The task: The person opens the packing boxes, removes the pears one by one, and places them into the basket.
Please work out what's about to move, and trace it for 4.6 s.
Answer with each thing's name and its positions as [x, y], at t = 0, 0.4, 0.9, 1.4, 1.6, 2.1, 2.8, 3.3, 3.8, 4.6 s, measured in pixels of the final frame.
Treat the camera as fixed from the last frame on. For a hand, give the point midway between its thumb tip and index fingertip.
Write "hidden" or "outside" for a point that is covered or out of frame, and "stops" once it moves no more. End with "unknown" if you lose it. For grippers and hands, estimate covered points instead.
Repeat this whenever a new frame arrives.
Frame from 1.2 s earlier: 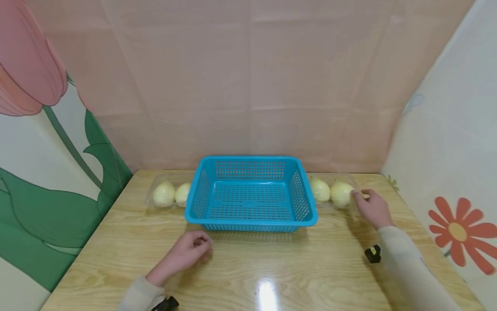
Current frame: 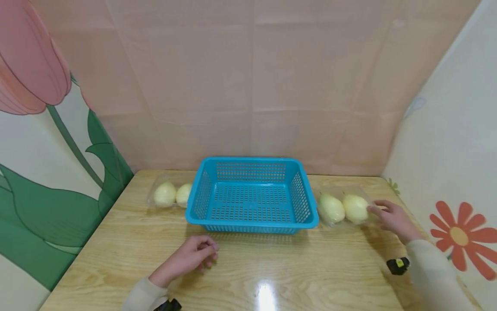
clear plastic clamshell box: [343, 207] [350, 219] [352, 239] [338, 254] [329, 256] [299, 262] [265, 260] [263, 256] [261, 250] [260, 250]
pale yellow pear: [356, 208] [363, 218] [363, 235] [351, 250] [345, 254] [313, 261] [280, 261] [277, 256] [276, 250] [276, 250]
pale yellow pear: [331, 208] [337, 221] [339, 245] [325, 258] [314, 258] [281, 258] [249, 255] [247, 250] [246, 244] [246, 240]
left hand: [227, 249] [227, 250] [227, 251] [228, 251] [228, 252] [234, 258] [239, 266] [238, 258] [237, 250] [237, 264]
right hand: [382, 204] [387, 213] [387, 227] [375, 244] [370, 251] [343, 270] [307, 273] [303, 267] [300, 260] [263, 257]

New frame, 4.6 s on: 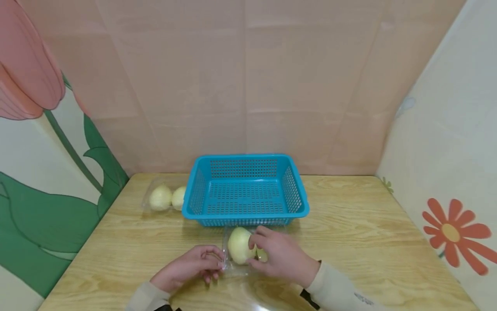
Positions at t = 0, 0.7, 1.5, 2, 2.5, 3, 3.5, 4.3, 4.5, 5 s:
right hand: [259, 257] [234, 272] [235, 271] [235, 269] [235, 269] [231, 263] [242, 269] [257, 265] [257, 264] [258, 256]

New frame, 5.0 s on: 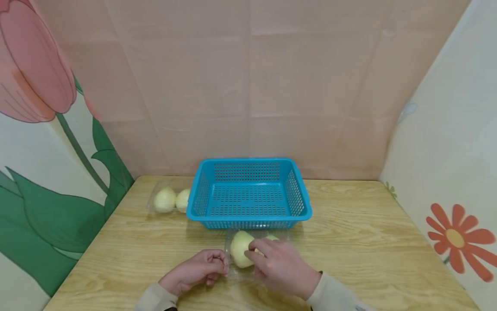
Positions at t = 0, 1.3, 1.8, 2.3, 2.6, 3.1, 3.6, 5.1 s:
pale yellow pear: [272, 240] [272, 240] [272, 240] [271, 258] [272, 258] [271, 258] [272, 257] [297, 262]
left hand: [236, 270] [235, 273] [236, 268] [238, 257] [238, 256] [238, 255] [237, 255] [233, 257]
right hand: [261, 258] [275, 255] [279, 254] [278, 255] [280, 260] [278, 259] [278, 258] [309, 262]

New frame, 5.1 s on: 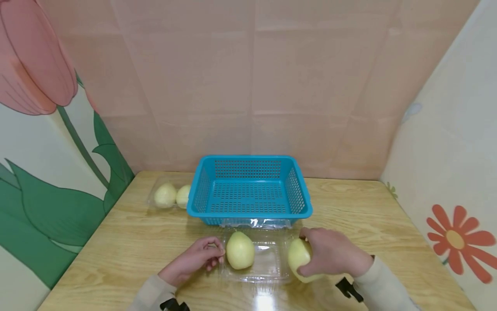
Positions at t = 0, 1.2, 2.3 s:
pale yellow pear: [302, 259] [307, 206] [279, 176]
right hand: [308, 260] [315, 205] [286, 176]

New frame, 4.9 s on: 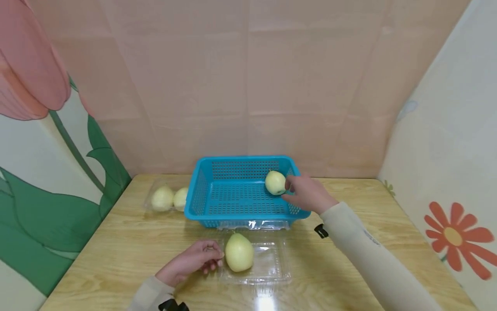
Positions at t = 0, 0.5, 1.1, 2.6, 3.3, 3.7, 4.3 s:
right hand: [294, 195] [302, 216] [297, 238] [261, 244] [245, 248] [246, 249] [249, 258]

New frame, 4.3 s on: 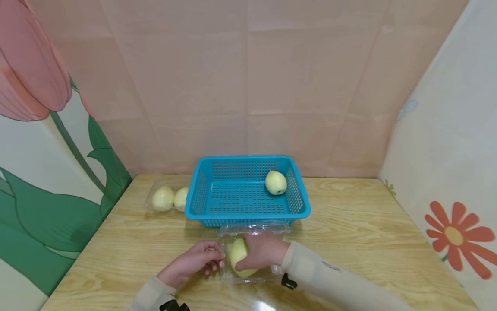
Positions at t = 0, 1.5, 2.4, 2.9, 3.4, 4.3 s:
pale yellow pear: [243, 257] [272, 260] [296, 263] [306, 253] [308, 245] [303, 221]
right hand: [249, 257] [277, 256] [301, 261] [310, 253] [313, 244] [311, 219]

